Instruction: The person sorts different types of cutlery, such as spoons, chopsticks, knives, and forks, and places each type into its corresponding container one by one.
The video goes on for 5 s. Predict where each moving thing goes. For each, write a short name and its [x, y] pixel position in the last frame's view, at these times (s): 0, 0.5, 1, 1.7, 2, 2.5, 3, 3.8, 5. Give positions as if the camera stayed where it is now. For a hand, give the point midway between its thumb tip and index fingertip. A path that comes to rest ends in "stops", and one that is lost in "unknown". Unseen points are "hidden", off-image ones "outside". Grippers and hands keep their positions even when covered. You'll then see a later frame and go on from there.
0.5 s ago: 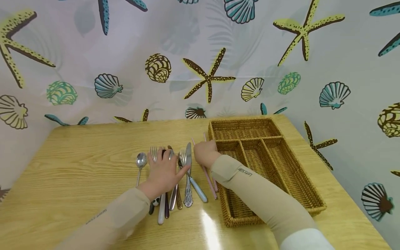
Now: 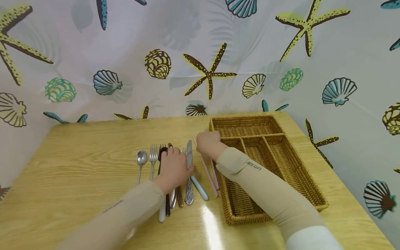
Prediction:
pink chopstick: [206, 167] [206, 167] [199, 158] [197, 127] [207, 129] [226, 125] [245, 129] [242, 137] hidden
pink chopstick: [212, 164] [212, 164] [212, 164] [212, 164] [212, 164] [212, 164] [212, 164] [204, 152] [212, 132]
left hand: [191, 164] [205, 168] [202, 160] [194, 144] [196, 139] [198, 137] [211, 166] [206, 162] [196, 137]
right hand: [203, 148] [210, 142] [217, 137] [217, 122] [210, 126] [225, 127] [243, 130] [243, 132] [216, 131]

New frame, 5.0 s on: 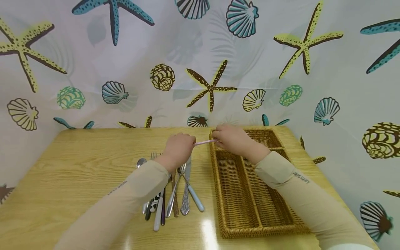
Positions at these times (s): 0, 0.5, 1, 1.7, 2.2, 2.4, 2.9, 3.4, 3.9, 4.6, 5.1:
pink chopstick: [209, 141] [226, 139] [243, 142] [241, 148] stops
fork with light blue handle: [189, 187] [189, 187] [189, 187] [188, 185] [187, 179] [187, 173] [199, 167] [210, 168] [256, 165] [277, 181] [279, 183]
left hand: [196, 146] [188, 147] [189, 179] [190, 185] [189, 180] [189, 176] [199, 171] [203, 173] [174, 183] [175, 184] [177, 185]
right hand: [215, 141] [229, 141] [243, 143] [248, 145] [246, 141] [239, 141] [209, 154] [211, 160] [256, 156] [273, 172] unknown

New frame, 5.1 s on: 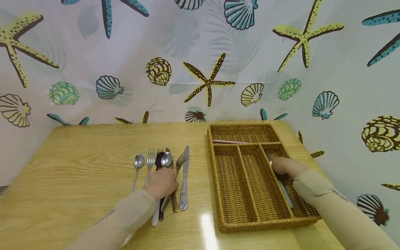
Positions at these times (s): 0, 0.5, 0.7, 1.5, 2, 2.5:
silver fork: [174, 181] [175, 176] [180, 172] [196, 163] [204, 160] [229, 158]
left hand: [175, 182] [176, 175] [179, 171] [199, 163] [207, 161] [188, 180]

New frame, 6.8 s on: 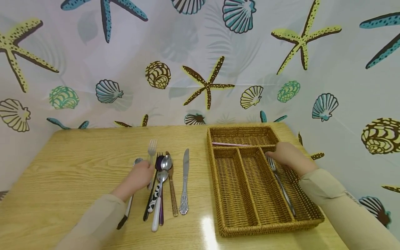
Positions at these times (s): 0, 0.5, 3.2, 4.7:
silver fork: [151, 165] [181, 165] [280, 182] hidden
black fork: [153, 185] [153, 185] [145, 179] [192, 169]
left hand: [156, 168] [187, 167] [150, 183] [196, 173]
right hand: [268, 156] [244, 150] [274, 170] [236, 154]

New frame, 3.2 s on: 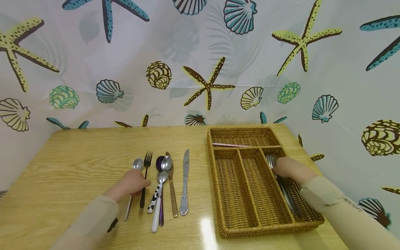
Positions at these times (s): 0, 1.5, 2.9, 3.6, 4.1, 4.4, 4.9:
black fork: [145, 179] [193, 170] [256, 172] [280, 181] [283, 184] [285, 186] [287, 190]
left hand: [150, 183] [196, 174] [167, 184] [161, 188] [133, 192] unknown
right hand: [274, 171] [236, 155] [249, 162] [272, 172] unknown

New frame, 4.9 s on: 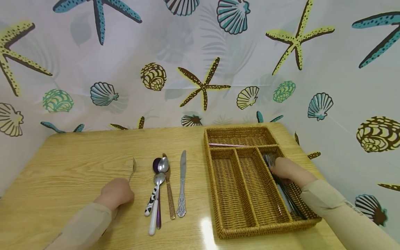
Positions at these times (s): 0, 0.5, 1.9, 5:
silver spoon: [127, 187] [133, 179] [188, 163] hidden
left hand: [132, 193] [140, 179] [193, 165] [160, 194]
right hand: [271, 172] [269, 167] [226, 144] unknown

